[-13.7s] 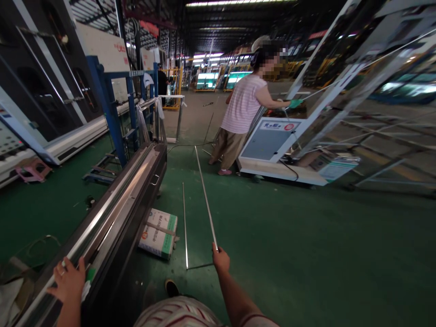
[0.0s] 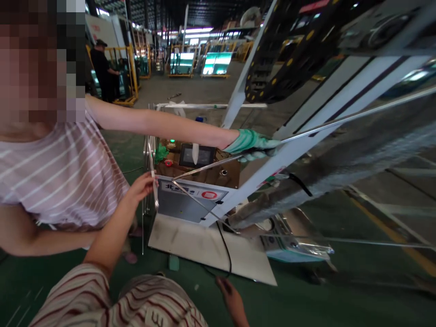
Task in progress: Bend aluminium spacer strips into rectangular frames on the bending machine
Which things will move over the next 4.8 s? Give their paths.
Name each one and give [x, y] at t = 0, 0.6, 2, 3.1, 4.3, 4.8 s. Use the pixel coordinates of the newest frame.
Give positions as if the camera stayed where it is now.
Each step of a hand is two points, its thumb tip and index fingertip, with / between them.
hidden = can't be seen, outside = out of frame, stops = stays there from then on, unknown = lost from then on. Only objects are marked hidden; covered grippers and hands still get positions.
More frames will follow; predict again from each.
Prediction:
rectangular aluminium spacer frame: [153, 173] [153, 195] [157, 197] [148, 193] hidden hidden
small white label: hidden hidden [159, 207] [203, 314] hidden hidden
left hand: [157, 177]/[157, 171] [164, 219]/[161, 199] [170, 223]/[169, 216] [136, 247]/[131, 237] unknown
right hand: [217, 268]/[217, 271] [159, 198]/[159, 200] [160, 209]/[161, 209] [204, 306]/[207, 308] unknown

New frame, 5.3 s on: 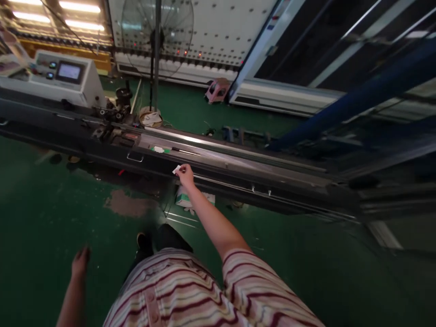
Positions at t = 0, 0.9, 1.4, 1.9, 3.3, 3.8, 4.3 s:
left hand: [90, 240]/[92, 240] [137, 134]/[137, 138] [131, 127]/[133, 130] [148, 126]/[148, 130] unknown
right hand: [176, 170]/[180, 168] [186, 128]/[196, 124] [191, 156]/[189, 159] [198, 154]/[197, 160] [195, 133]/[202, 125] [210, 126]/[212, 122] [225, 134]/[234, 131]

